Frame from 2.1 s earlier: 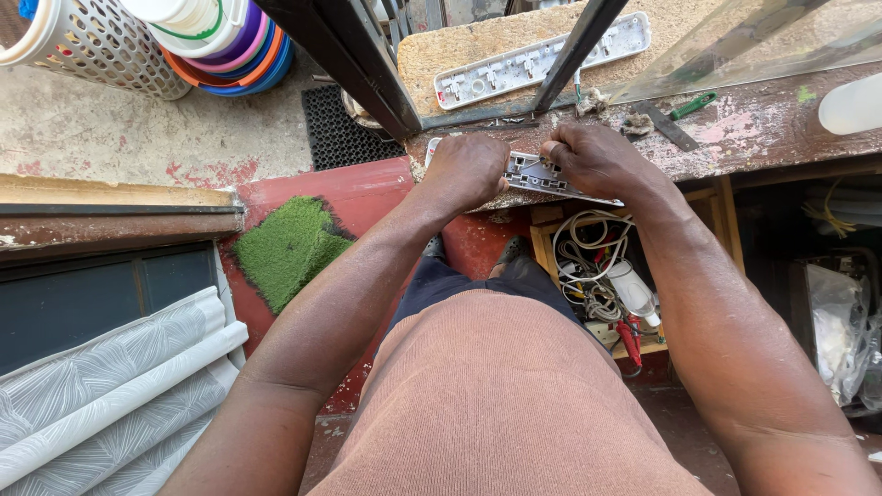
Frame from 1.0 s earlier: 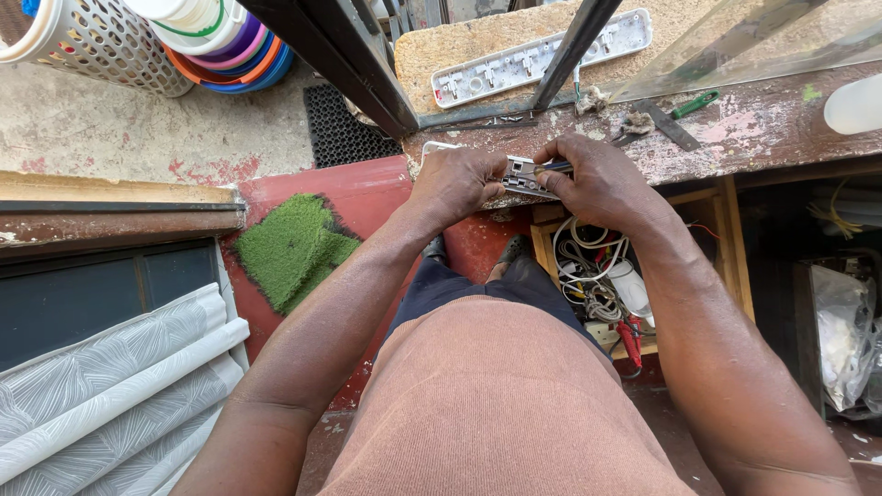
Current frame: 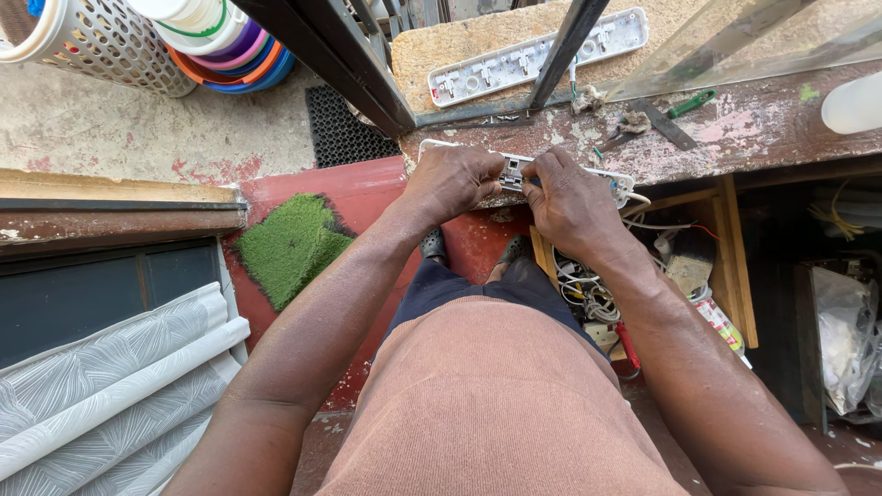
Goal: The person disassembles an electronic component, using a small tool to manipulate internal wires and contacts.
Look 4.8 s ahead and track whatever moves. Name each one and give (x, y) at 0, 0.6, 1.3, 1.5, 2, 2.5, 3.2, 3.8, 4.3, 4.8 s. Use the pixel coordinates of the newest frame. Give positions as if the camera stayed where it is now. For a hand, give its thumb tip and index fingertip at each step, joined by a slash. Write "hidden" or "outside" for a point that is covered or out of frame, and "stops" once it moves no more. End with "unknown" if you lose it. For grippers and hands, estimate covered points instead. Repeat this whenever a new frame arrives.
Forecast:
open white power strip base with cord: (518, 172) (517, 170) (522, 166) (523, 166) (522, 167) (521, 167) (520, 167) (527, 168) (534, 166) (537, 164)
small dark-handled screwdriver: (531, 178) (538, 175) (545, 175) (547, 173) (547, 174) (546, 175) (540, 172) (550, 162) (565, 161) (570, 160)
left hand: (501, 190)/(487, 178) (500, 188)/(490, 173) (503, 182)/(500, 172) (504, 183)/(499, 171) (497, 175)/(497, 170) (488, 169)/(493, 163) (494, 157)/(482, 162) (496, 159)/(487, 161) (508, 159)/(504, 160) (513, 152)/(508, 155)
right hand: (526, 189)/(531, 175) (526, 181)/(536, 167) (535, 181)/(542, 168) (535, 177)/(543, 167) (536, 180)/(544, 166) (536, 181)/(540, 163) (535, 177)/(532, 163) (544, 173)/(547, 152) (555, 169)/(562, 153) (557, 168)/(564, 152)

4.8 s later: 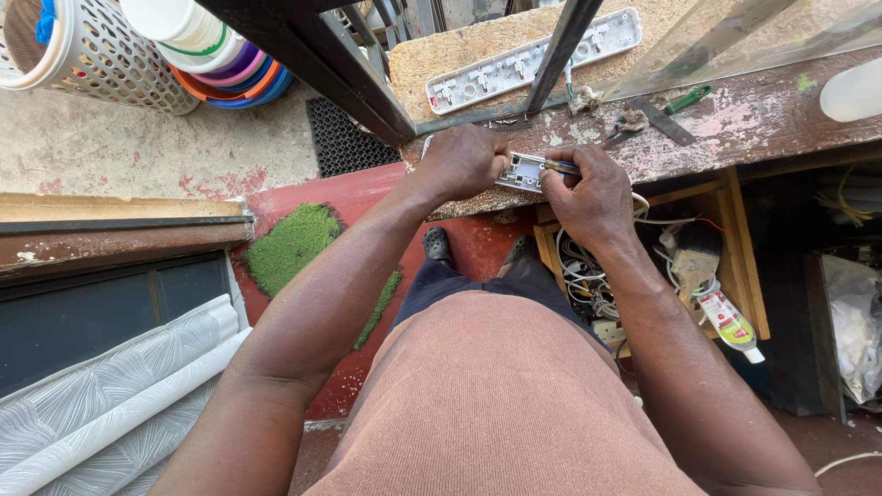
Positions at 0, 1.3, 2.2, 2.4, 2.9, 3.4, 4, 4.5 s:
open white power strip base with cord: (526, 172) (502, 174) (499, 176) (500, 176) (499, 175) (494, 171) (494, 170) (511, 174)
small dark-handled screwdriver: (558, 167) (509, 176) (505, 178) (509, 176) (504, 173) (500, 166) (519, 162) (548, 191)
left hand: (504, 161)/(498, 164) (491, 179)/(491, 177) (487, 181)/(486, 180) (493, 184)/(470, 178) (479, 179)/(474, 174) (475, 175)/(486, 170) (464, 177)/(469, 164) (493, 168)/(495, 166)
right hand: (545, 175)/(552, 159) (501, 186)/(510, 172) (497, 186)/(506, 171) (510, 182)/(512, 169) (501, 184)/(507, 174) (498, 183)/(504, 161) (508, 174)/(521, 164) (538, 185)/(539, 180)

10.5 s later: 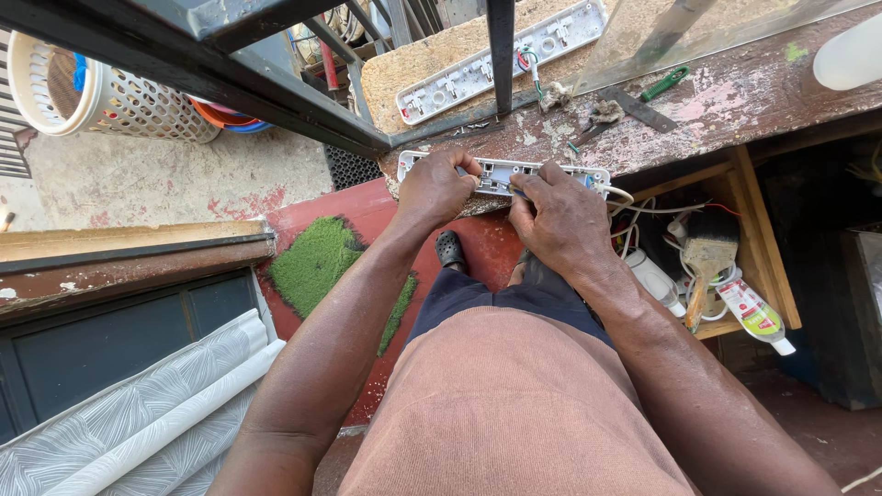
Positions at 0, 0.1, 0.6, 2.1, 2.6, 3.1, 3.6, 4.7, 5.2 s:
small dark-handled screwdriver: (517, 193) (517, 193) (510, 191) (518, 192) (515, 184) (507, 182) (482, 192) (519, 190) (511, 194)
left hand: (472, 182)/(474, 174) (471, 182)/(475, 175) (474, 181)/(480, 174) (476, 174)/(478, 174) (468, 167)/(476, 164) (469, 179)/(476, 172) (471, 186)/(470, 179) (467, 198)/(473, 172) (469, 200)/(474, 187)
right hand: (516, 201)/(516, 177) (515, 201)/(515, 178) (507, 195)/(507, 176) (512, 200)/(515, 179) (513, 194)/(513, 175) (501, 189)/(503, 173) (482, 199)/(483, 183) (512, 197)/(516, 178) (502, 199)/(506, 184)

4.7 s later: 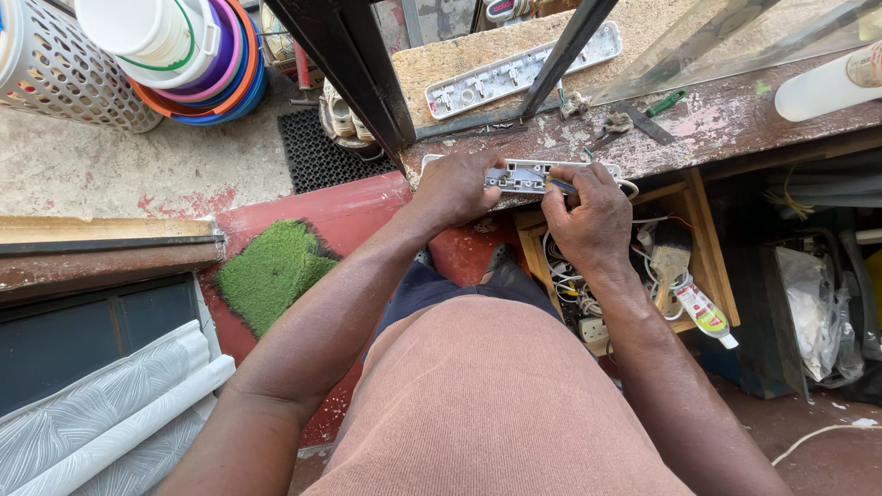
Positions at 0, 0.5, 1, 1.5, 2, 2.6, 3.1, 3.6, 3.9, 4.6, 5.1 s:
small dark-handled screwdriver: (558, 183) (546, 188) (539, 175) (543, 179) (545, 176) (542, 181) (548, 177) (542, 179) (543, 177) (540, 174) (513, 189)
left hand: (495, 191)/(499, 167) (495, 194)/(499, 182) (494, 195)/(494, 193) (500, 184)/(497, 180) (499, 196)/(495, 187) (499, 195)/(501, 173) (496, 194)/(498, 179) stops
right hand: (551, 189)/(555, 172) (538, 192)/(541, 178) (528, 181)/(533, 169) (534, 185)/(536, 175) (536, 183)/(538, 172) (533, 187)/(534, 176) (539, 184)/(540, 173) (534, 185)/(536, 172) (536, 183)/(538, 172) (535, 181)/(534, 171) (513, 192)/(519, 176)

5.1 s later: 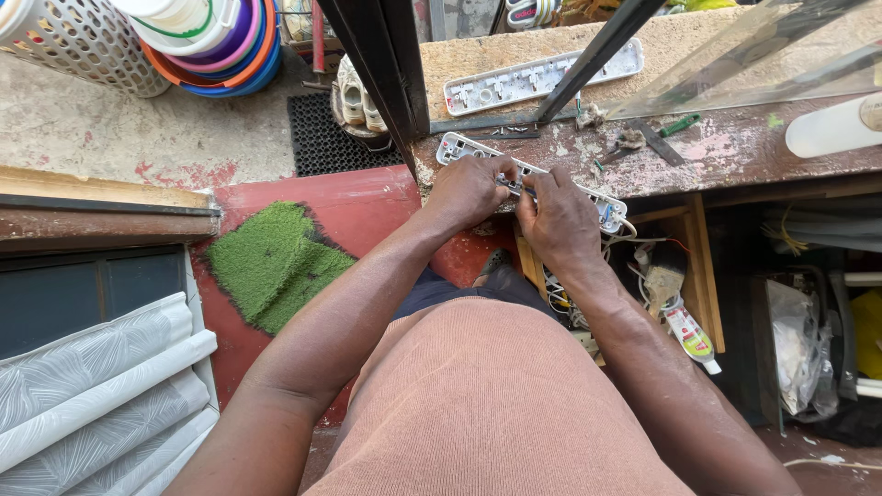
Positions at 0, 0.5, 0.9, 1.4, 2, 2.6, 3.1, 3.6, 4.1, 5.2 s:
open white power strip base with cord: (525, 179) (533, 182) (536, 184) (536, 188) (530, 186) (529, 182) (531, 182) (566, 182) (569, 173) (808, 146)
small dark-handled screwdriver: (522, 190) (563, 192) (572, 188) (570, 186) (549, 197) (527, 208) (567, 199) (719, 200) hidden hidden
left hand: (505, 194)/(509, 180) (505, 191)/(512, 177) (509, 196)/(512, 180) (511, 202)/(513, 186) (507, 200)/(511, 183) (506, 195)/(504, 179) (506, 193)/(503, 168) (513, 161)/(517, 130) (534, 182)/(553, 138) (756, 167)/(777, 119)
right hand: (522, 193)/(529, 178) (553, 195)/(559, 183) (558, 191)/(565, 178) (558, 190)/(561, 182) (538, 199)/(543, 190) (514, 210)/(525, 199) (553, 195)/(563, 189) (737, 175)/(732, 175) (622, 214)/(648, 166) (852, 172)/outside

